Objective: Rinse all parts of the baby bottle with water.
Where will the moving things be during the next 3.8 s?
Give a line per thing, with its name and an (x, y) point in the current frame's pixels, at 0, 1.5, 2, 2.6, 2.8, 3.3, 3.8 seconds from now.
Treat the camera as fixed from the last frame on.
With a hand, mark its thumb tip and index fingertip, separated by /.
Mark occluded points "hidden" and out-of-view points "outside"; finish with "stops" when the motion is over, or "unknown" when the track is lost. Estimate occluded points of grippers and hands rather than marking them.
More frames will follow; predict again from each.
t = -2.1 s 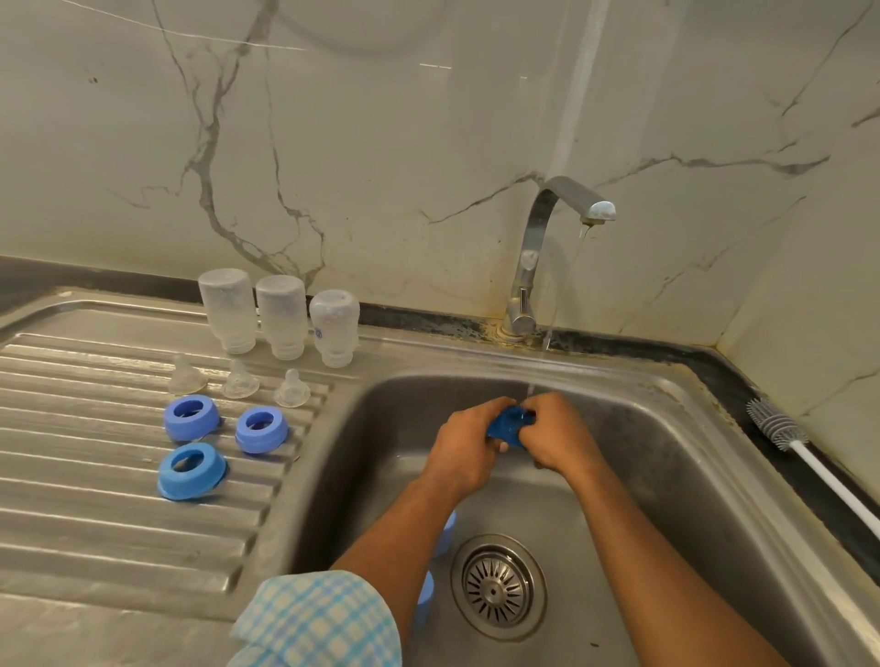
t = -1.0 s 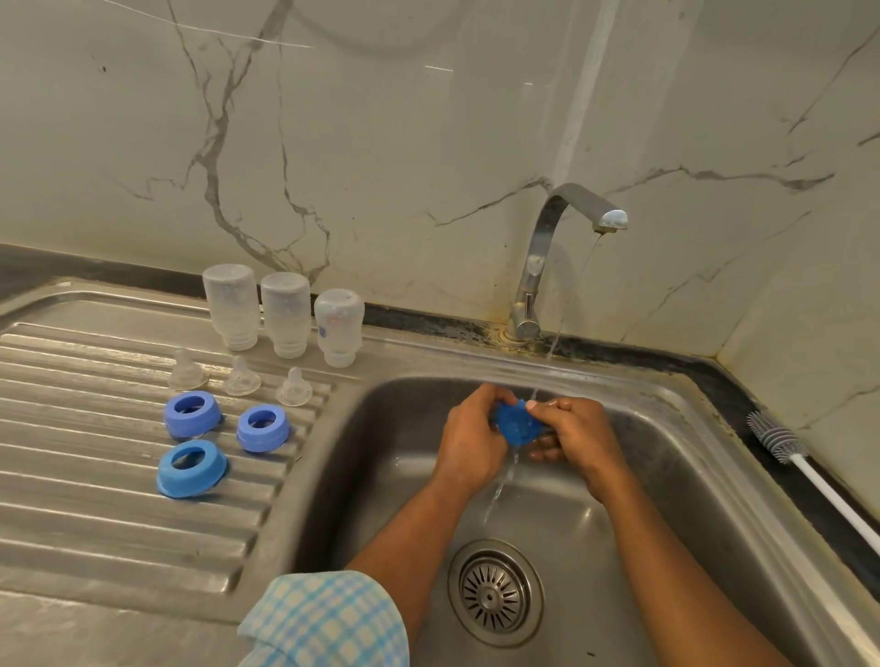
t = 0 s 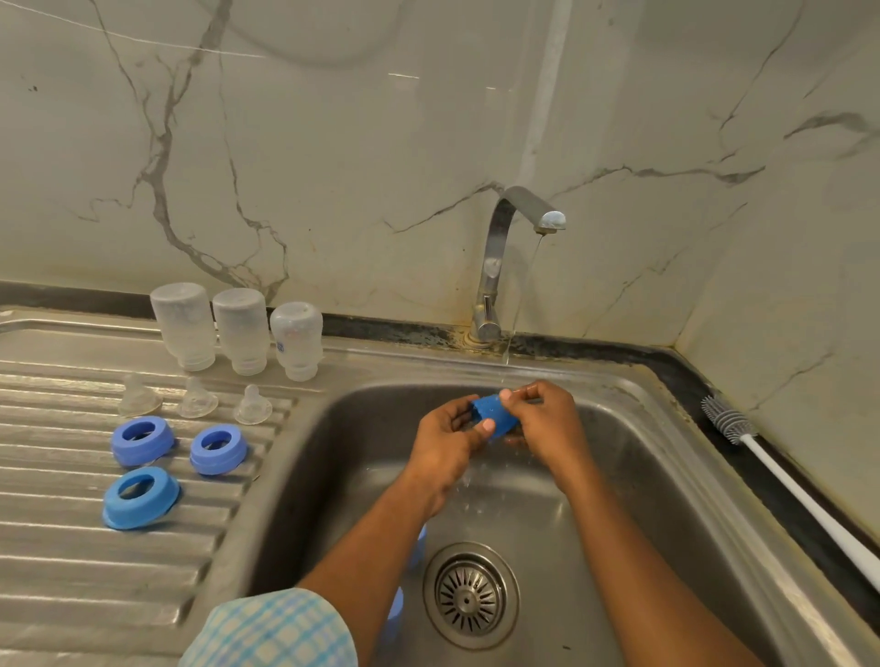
left hand: (493, 425)/(487, 402) (504, 436)/(479, 399) (501, 424)/(475, 398) (488, 432)/(469, 397) (489, 429)/(471, 392) (478, 416)/(473, 389) (513, 424)/(474, 362)
right hand: (502, 389)/(510, 396) (495, 380)/(494, 395) (501, 380)/(499, 410) (478, 417)/(479, 374) (475, 420)/(482, 375) (489, 401)/(500, 375) (520, 400)/(492, 417)

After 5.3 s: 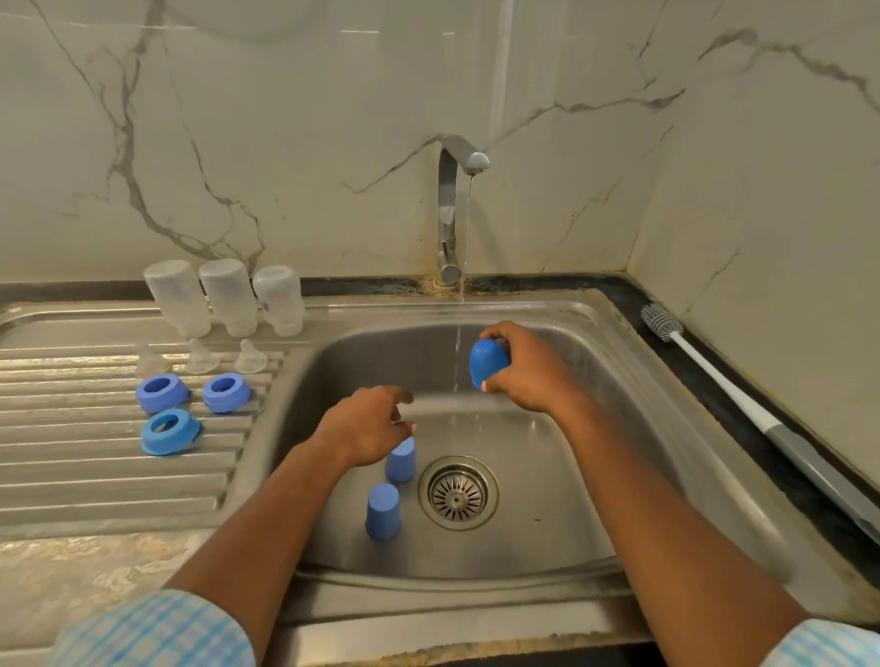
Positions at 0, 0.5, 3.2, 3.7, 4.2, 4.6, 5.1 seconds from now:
dark blue dome bottle cap: (488, 363) (508, 306) (231, 409) (153, 476) stops
right hand: (480, 389)/(483, 340) (483, 332)/(506, 292) (221, 429)/(227, 376) (140, 502)/(146, 440) (390, 367)/(390, 379) (415, 510)/(399, 453) (396, 477)/(393, 449)

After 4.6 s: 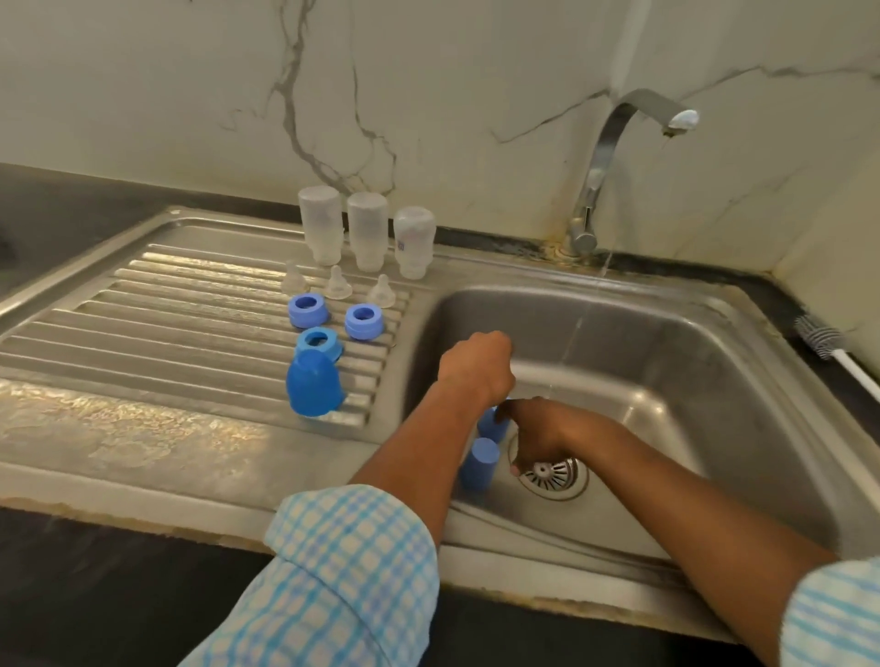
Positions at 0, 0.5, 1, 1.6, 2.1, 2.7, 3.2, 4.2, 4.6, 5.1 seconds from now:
light blue cylindrical bottle cap: (492, 422) (494, 415) (585, 317) (586, 313) (583, 323) (585, 317) (572, 332) (572, 311) (600, 310) (598, 320)
left hand: (493, 369)/(503, 355) (483, 353)/(488, 342) (557, 353)/(547, 360) (561, 363)/(556, 312) (576, 339)/(561, 300) (569, 329)/(569, 305) (545, 342)/(553, 303) (549, 334)/(552, 302) (575, 353)/(570, 293) (588, 348)/(585, 311)
right hand: (516, 470)/(501, 413) (495, 435)/(492, 408) (575, 336)/(584, 317) (576, 337)/(573, 310) (590, 329)/(577, 324) (591, 311)/(579, 313) (570, 343)/(558, 326) (582, 320)/(571, 314) (583, 329)/(591, 300) (597, 320)/(589, 295)

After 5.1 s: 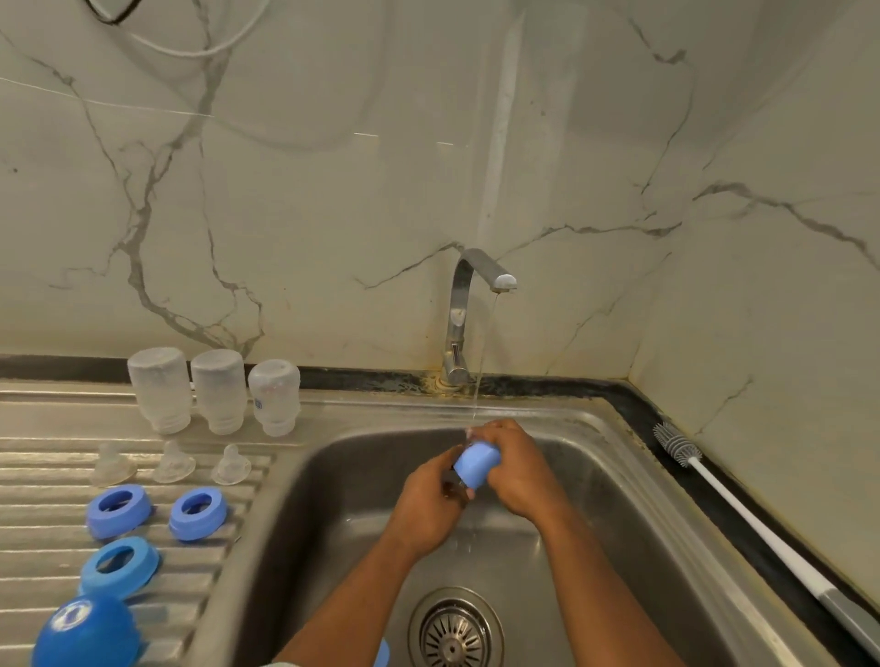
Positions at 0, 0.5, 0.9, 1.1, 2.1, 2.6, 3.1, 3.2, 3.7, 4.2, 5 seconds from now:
light blue cylindrical bottle cap: (476, 463) (483, 438) (480, 442) (471, 448) (469, 448) (478, 439) (469, 446) (470, 446) (466, 441) (466, 448) (466, 474)
left hand: (475, 490)/(469, 447) (474, 461)/(483, 442) (470, 469)/(479, 443) (470, 472)/(472, 440) (478, 472)/(465, 438) (472, 447)/(474, 449) (473, 473)/(451, 436) (470, 476)/(455, 438) (462, 460)/(456, 442) (452, 450)/(437, 425) (420, 480)/(418, 440)
right hand: (480, 457)/(469, 429) (462, 443)/(485, 414) (450, 441)/(479, 423) (481, 421)/(480, 426) (468, 423)/(486, 429) (480, 420)/(489, 412) (489, 418)/(482, 416) (484, 416)/(483, 420) (466, 430)/(472, 406) (492, 431)/(483, 444) (459, 491)/(472, 463)

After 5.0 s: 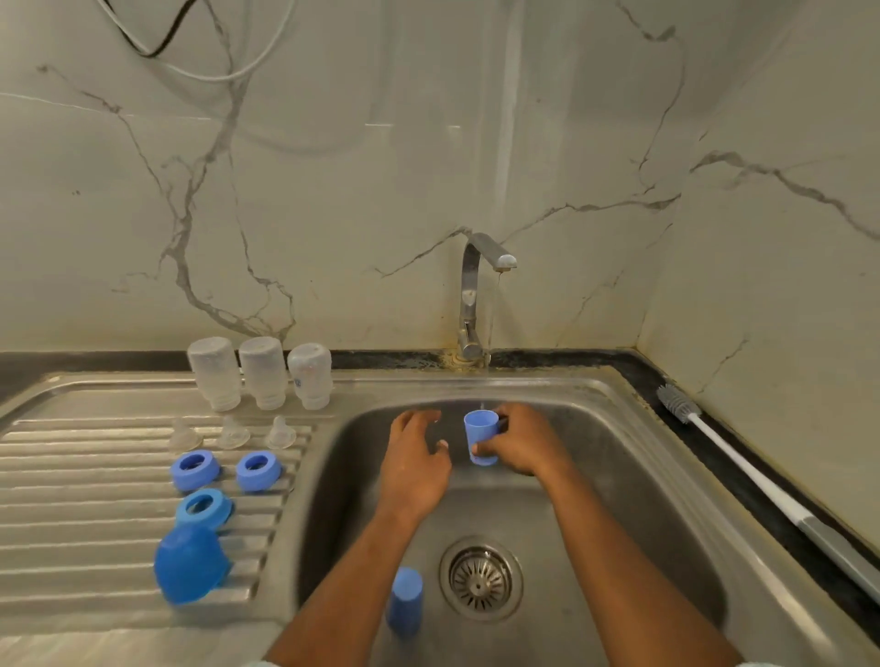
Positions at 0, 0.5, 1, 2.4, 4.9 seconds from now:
light blue cylindrical bottle cap: (481, 436) (526, 449) (540, 432) (569, 362) (149, 623)
left hand: (441, 441)/(437, 408) (448, 489)/(450, 463) (453, 486)/(451, 462) (447, 484)/(442, 462) (399, 491)/(403, 481)
right hand: (475, 450)/(487, 427) (529, 470)/(531, 426) (528, 443)/(543, 415) (550, 393)/(569, 384) (436, 483)/(434, 488)

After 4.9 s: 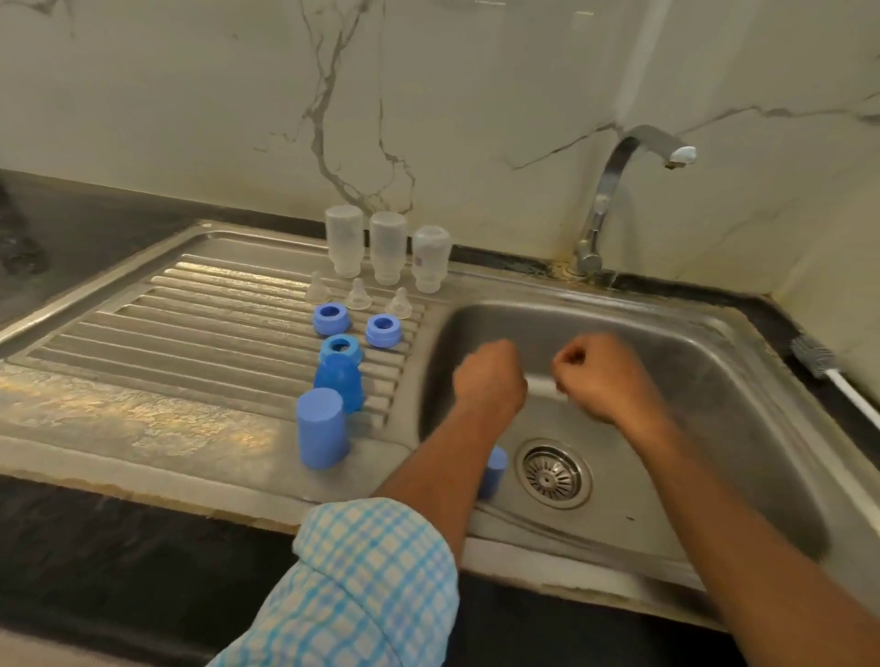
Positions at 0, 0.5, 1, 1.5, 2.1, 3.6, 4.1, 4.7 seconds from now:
light blue cylindrical bottle cap: (492, 472) (489, 478) (598, 335) (595, 323) (591, 323) (587, 331) (579, 331) (597, 318)
left hand: (507, 374)/(508, 367) (496, 352)/(503, 342) (574, 365)/(573, 335) (576, 363)/(591, 317) (596, 342)/(586, 312) (572, 333)/(581, 298) (570, 341)/(585, 314) (591, 319)/(591, 319)
right hand: (551, 371)/(548, 375) (497, 487)/(488, 451) (577, 354)/(595, 327) (588, 339)/(589, 310) (604, 325)/(593, 337) (579, 334)/(578, 334) (588, 328)/(575, 323) (607, 301)/(603, 308)

